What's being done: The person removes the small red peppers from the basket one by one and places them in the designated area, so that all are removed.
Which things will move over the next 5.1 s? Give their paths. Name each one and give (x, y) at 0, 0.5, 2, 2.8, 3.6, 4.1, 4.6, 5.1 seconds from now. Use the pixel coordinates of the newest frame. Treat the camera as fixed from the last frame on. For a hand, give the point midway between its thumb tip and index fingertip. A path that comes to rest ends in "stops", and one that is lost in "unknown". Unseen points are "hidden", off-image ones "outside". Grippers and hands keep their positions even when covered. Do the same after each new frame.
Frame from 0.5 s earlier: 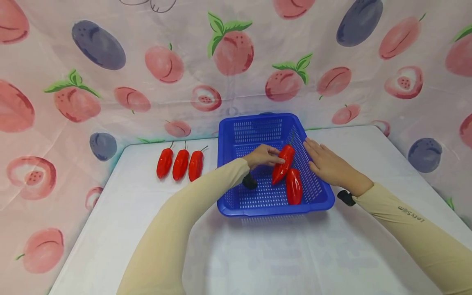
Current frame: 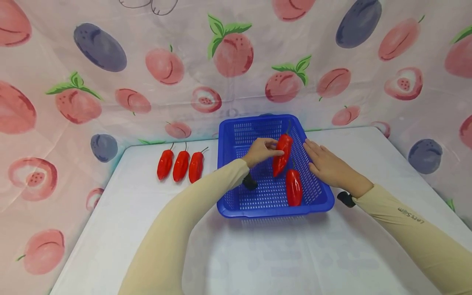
small red pepper: (282, 154) (279, 147) (243, 146) (199, 147) (162, 153) (146, 153) (139, 157) (140, 161)
left hand: (282, 149) (279, 141) (242, 141) (197, 140) (159, 146) (144, 147) (136, 149) (137, 153)

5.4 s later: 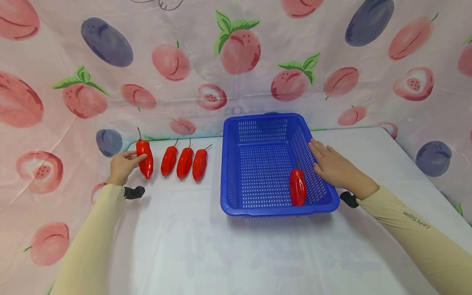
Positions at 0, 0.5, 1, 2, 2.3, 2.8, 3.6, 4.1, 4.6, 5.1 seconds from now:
small red pepper: (145, 159) (148, 160) (150, 162) (154, 161) stops
left hand: (143, 152) (145, 155) (147, 156) (151, 157) (151, 157) (152, 158) (154, 158) (150, 157) (145, 154) (140, 148)

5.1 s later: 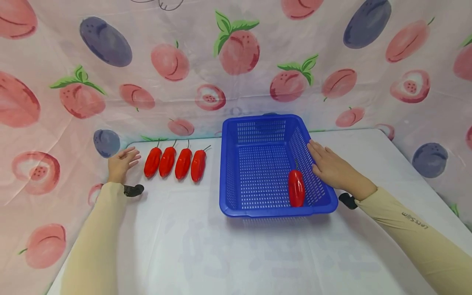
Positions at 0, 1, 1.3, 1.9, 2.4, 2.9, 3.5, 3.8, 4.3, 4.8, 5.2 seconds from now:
left hand: (138, 149) (149, 141) (159, 139) (182, 137) (203, 138) (227, 139) (258, 143) (272, 152) (286, 163) (291, 175) (289, 182)

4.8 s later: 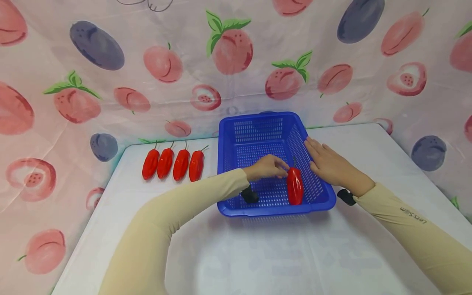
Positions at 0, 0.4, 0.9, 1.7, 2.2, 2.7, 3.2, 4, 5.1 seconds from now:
small red pepper: (295, 186) (295, 186) (296, 186) (297, 184) (298, 184) (299, 182) (298, 182) (299, 181) (284, 163)
left hand: (289, 173) (287, 180) (290, 180) (293, 177) (295, 177) (296, 175) (297, 176) (298, 175) (282, 154)

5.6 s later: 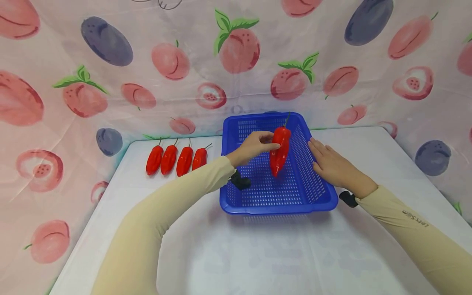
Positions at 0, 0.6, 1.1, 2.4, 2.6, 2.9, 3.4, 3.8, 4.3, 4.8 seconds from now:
small red pepper: (280, 150) (264, 136) (240, 130) (195, 139) (189, 142) (179, 143) (158, 146) (142, 146) (133, 148) (131, 153)
left hand: (280, 142) (263, 128) (237, 122) (192, 131) (186, 133) (176, 134) (155, 137) (139, 138) (132, 140) (131, 147)

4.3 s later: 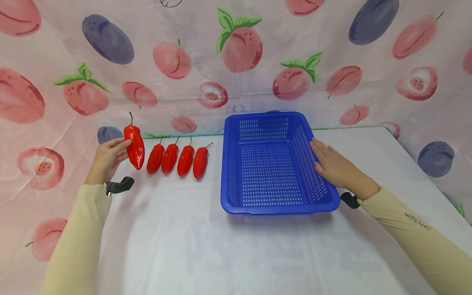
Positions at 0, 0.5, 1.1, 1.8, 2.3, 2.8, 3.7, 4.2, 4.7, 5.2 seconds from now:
small red pepper: (134, 147) (132, 152) (135, 158) (138, 164) stops
left hand: (133, 139) (132, 145) (137, 153) (136, 158) (136, 159) (138, 159) (139, 159) (134, 158) (128, 154) (123, 152)

